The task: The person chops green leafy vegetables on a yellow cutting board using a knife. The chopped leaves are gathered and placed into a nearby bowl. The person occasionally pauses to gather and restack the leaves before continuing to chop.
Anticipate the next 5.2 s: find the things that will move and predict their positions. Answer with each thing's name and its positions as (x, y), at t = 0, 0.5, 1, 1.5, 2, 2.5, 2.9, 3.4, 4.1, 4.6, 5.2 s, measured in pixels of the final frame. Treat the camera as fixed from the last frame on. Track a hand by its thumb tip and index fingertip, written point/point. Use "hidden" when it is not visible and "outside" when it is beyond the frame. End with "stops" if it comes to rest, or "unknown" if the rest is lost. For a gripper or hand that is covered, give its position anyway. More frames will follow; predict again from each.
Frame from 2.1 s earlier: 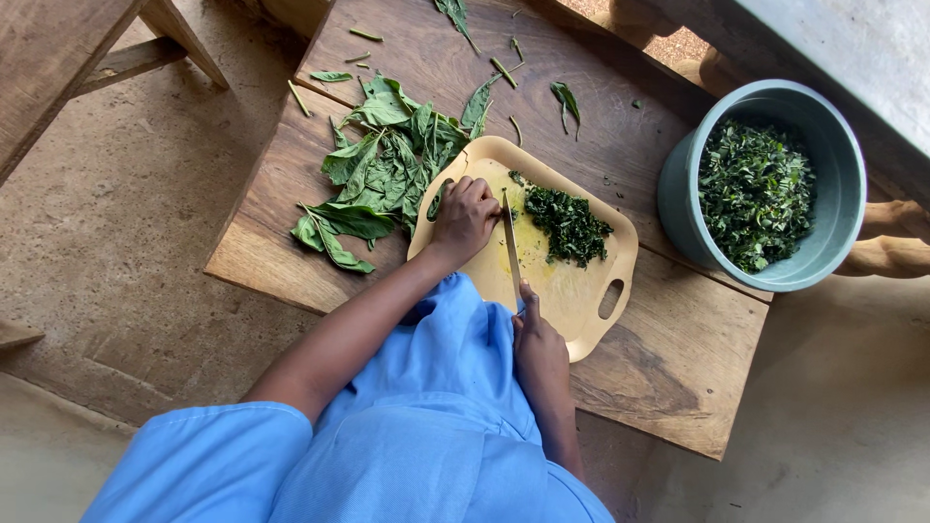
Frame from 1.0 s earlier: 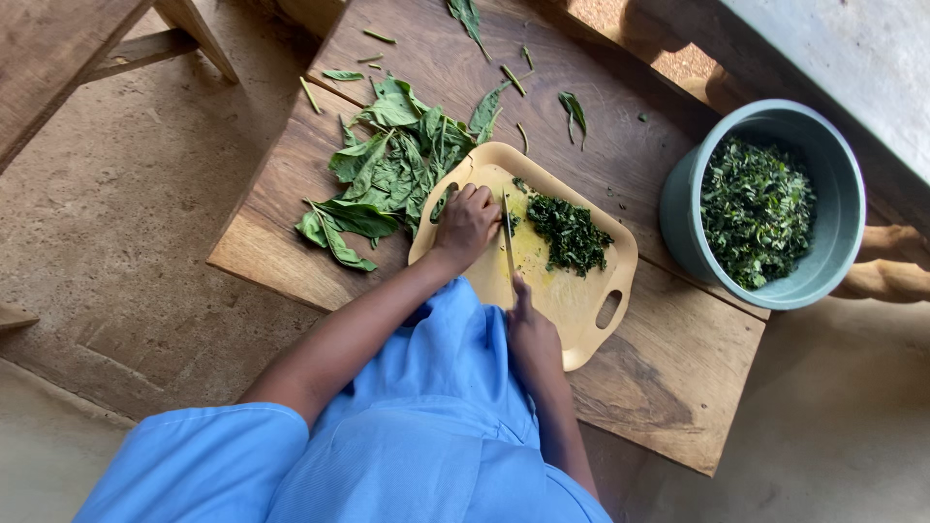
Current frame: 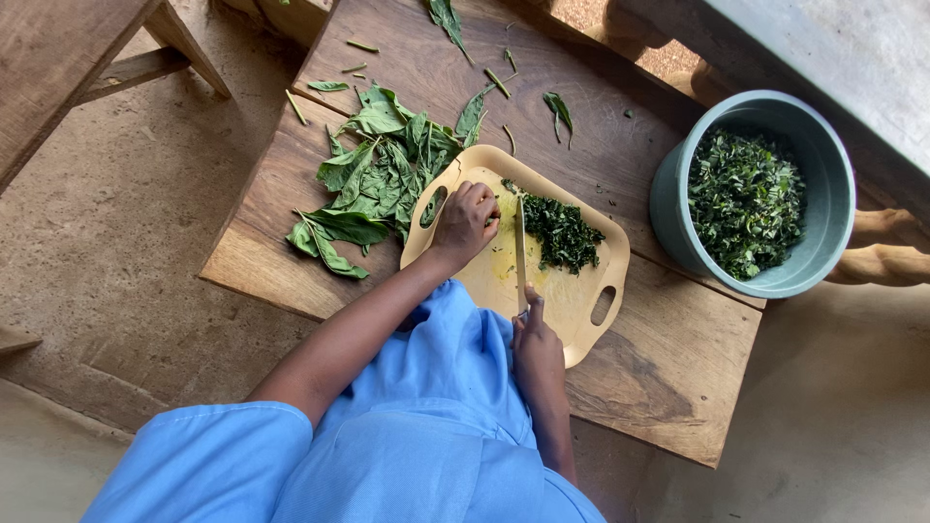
kitchen knife: (522, 264) (512, 266) (509, 256) (510, 268) (507, 252) (515, 276) (533, 252) (512, 263) (503, 238) (507, 275) (527, 264)
right hand: (516, 320)/(534, 286) (508, 326)/(525, 289) (508, 320)/(522, 278) (510, 334)/(523, 296) (509, 311)/(522, 275) (514, 336)/(530, 299) (527, 307)/(542, 273) (511, 323)/(528, 288) (510, 301)/(517, 256) (510, 340)/(524, 300) (525, 328)/(538, 296)

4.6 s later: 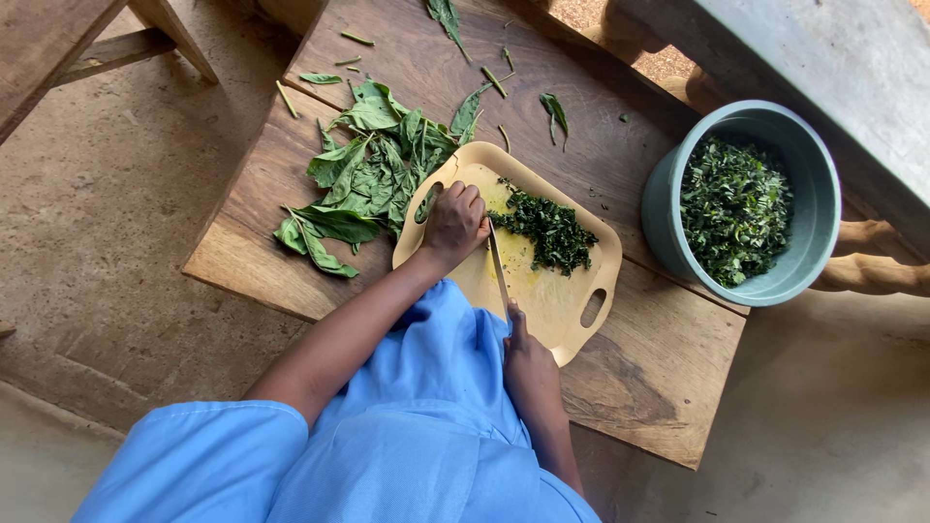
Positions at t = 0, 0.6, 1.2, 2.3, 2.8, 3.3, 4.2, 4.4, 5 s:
kitchen knife: (500, 276) (520, 265) (499, 266) (531, 257) (497, 269) (490, 246) (489, 263) (484, 245) (493, 269)
small wad of rolled greens: (488, 221) (486, 220) hidden (490, 216) (488, 207) (486, 197) (480, 200) stops
right hand: (502, 340)/(517, 300) (518, 329)/(531, 297) (498, 326)/(515, 287) (528, 316)/(543, 280) (491, 327)/(512, 292) (500, 303)/(504, 257) (487, 321)/(505, 285) (492, 307)/(494, 267) (492, 316)/(507, 282)

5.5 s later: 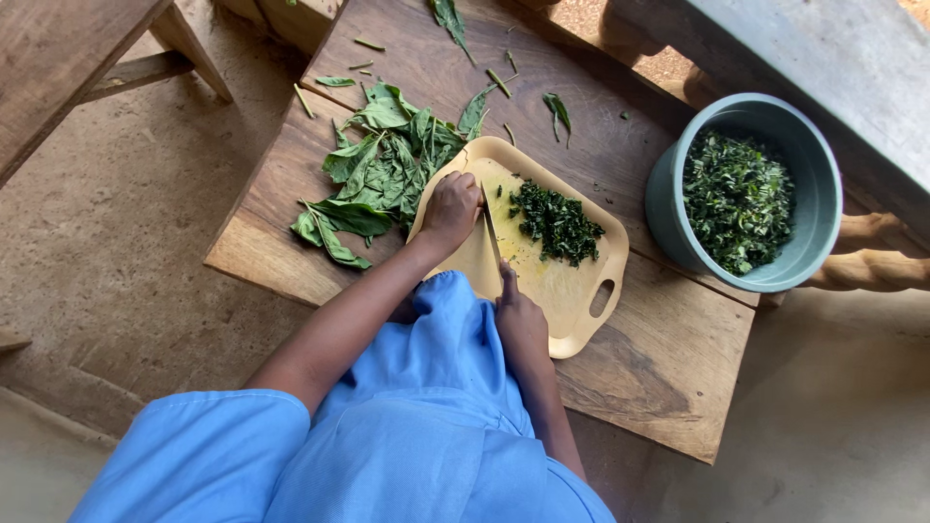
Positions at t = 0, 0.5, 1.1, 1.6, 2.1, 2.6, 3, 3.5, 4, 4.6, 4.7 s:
kitchen knife: (494, 244) (534, 250) (536, 259) (508, 254) stops
bunch of whole green leaves: hidden hidden (381, 181) (373, 189) (353, 203) (375, 197) (380, 199) (322, 180) (326, 185) (350, 209) (349, 210)
left hand: (477, 201)/(475, 205) (512, 238)/(503, 232) (390, 181)/(375, 166) (382, 174)/(383, 170) (363, 184)/(366, 179) (373, 175)/(374, 176) (382, 182)/(380, 187) (336, 147)/(336, 147) (338, 146)/(342, 145) (365, 174)/(365, 171) (367, 176)/(366, 173)
right hand: (497, 301)/(509, 260) (534, 311)/(553, 290) (553, 304)/(568, 288) (422, 220)/(429, 218) (365, 198)/(371, 193) (394, 190)/(401, 182) (408, 173)/(411, 177) (374, 193)/(393, 164) (398, 179)/(406, 177) (353, 190)/(372, 185) (349, 193)/(371, 186)

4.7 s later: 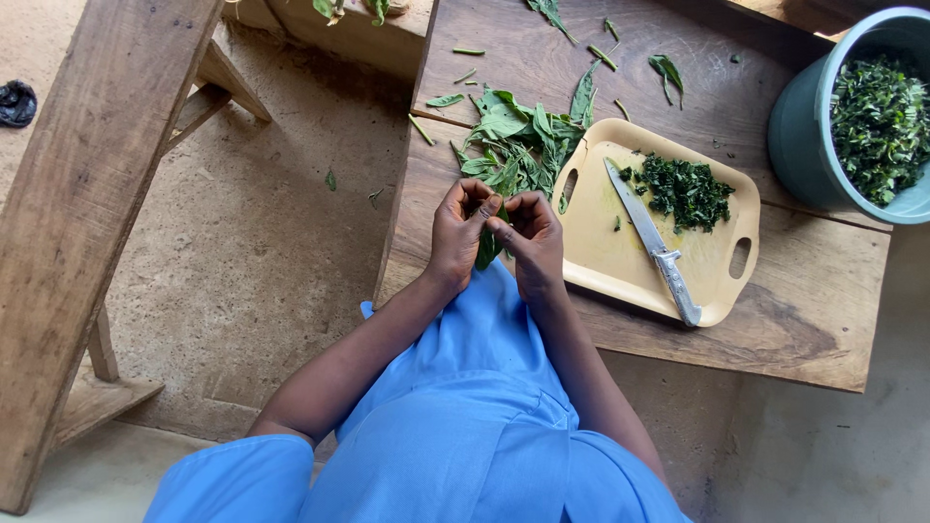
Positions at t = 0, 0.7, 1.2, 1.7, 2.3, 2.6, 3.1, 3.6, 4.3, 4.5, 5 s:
bunch of whole green leaves: (490, 237) (458, 217) (436, 186) (462, 198) (476, 185) (482, 203) (449, 179) (448, 175) (464, 198) (474, 204) (475, 213)
left hand: (498, 198)/(492, 195) (458, 197)/(455, 188) (430, 165)/(431, 156) (451, 178)/(452, 164) (467, 160)/(468, 149) (478, 173)/(479, 163) (442, 154)/(439, 148) (440, 149)/(443, 143) (460, 167)/(458, 162) (464, 170)/(458, 165) (479, 182)/(478, 175)
right hand: (493, 222)/(509, 209) (503, 170)/(503, 155) (506, 147)/(509, 145) (483, 147)/(483, 133) (497, 172)/(500, 168) (486, 177)/(495, 176) (472, 223)/(482, 207) (504, 186)/(516, 182) (476, 196)/(485, 184) (486, 194)/(496, 186) (484, 194)/(494, 189)

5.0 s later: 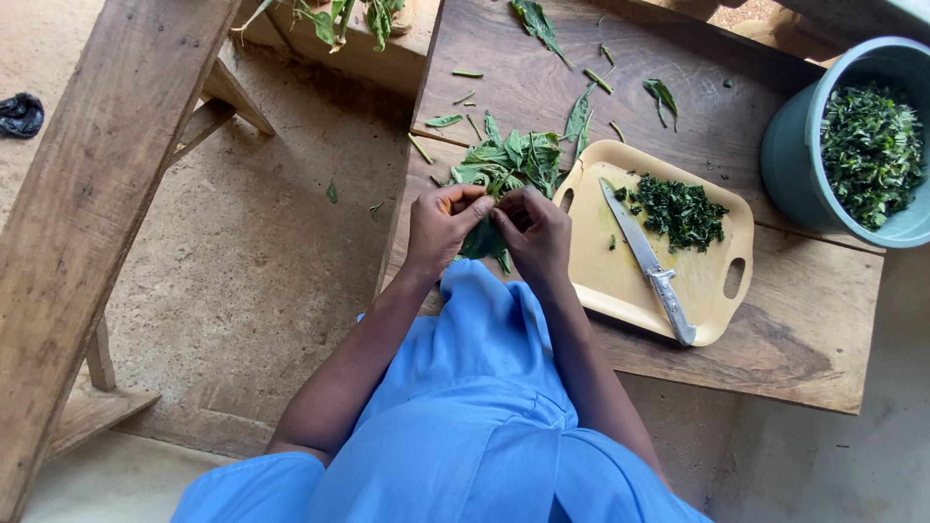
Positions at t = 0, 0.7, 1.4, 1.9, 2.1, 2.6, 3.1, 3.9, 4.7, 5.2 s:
bunch of whole green leaves: (484, 230) (465, 214) (460, 202) (432, 191) (455, 198) (493, 219) (500, 221) (505, 214) (473, 227) (416, 184)
left hand: (488, 200)/(487, 192) (460, 191)/(460, 176) (455, 182)/(454, 168) (424, 167)/(425, 155) (446, 183)/(449, 172) (493, 209)/(498, 196) (494, 210)/(498, 196) (510, 241)/(515, 224) (476, 201)/(471, 159) (407, 161)/(396, 139)
right hand: (494, 212)/(503, 207) outside/(641, 502) (559, 511)/(619, 450) (484, 244)/(482, 236) (514, 202)/(519, 202) (539, 198)/(548, 202) (521, 202)/(527, 192) (531, 217)/(527, 207) (472, 239)/(476, 211) (532, 180)/(543, 173)

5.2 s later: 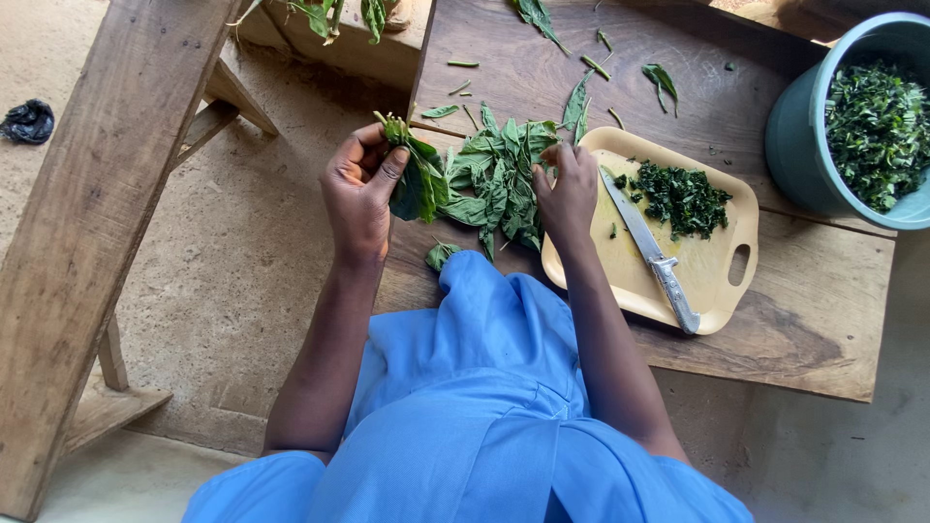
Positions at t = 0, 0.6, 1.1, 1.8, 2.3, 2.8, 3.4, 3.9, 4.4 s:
bunch of whole green leaves: (416, 174) (458, 188) (504, 215) (501, 231) (503, 227) (487, 226) (361, 166) (354, 171) (355, 172)
left hand: (406, 152)/(395, 130) (454, 166)/(452, 147) (498, 201)/(504, 190) (499, 218)/(505, 202) (516, 209)/(513, 193) (499, 210)/(501, 182) (331, 142)/(339, 131) (318, 144)/(328, 130) (320, 145)/(331, 133)
right hand: (533, 170)/(543, 164) (579, 173)/(592, 173) (525, 208)/(536, 188) (554, 175)/(559, 175) (520, 208)/(504, 203) (489, 230)/(486, 211) (541, 187)/(544, 169) (521, 160)/(527, 148) (467, 212)/(474, 206)

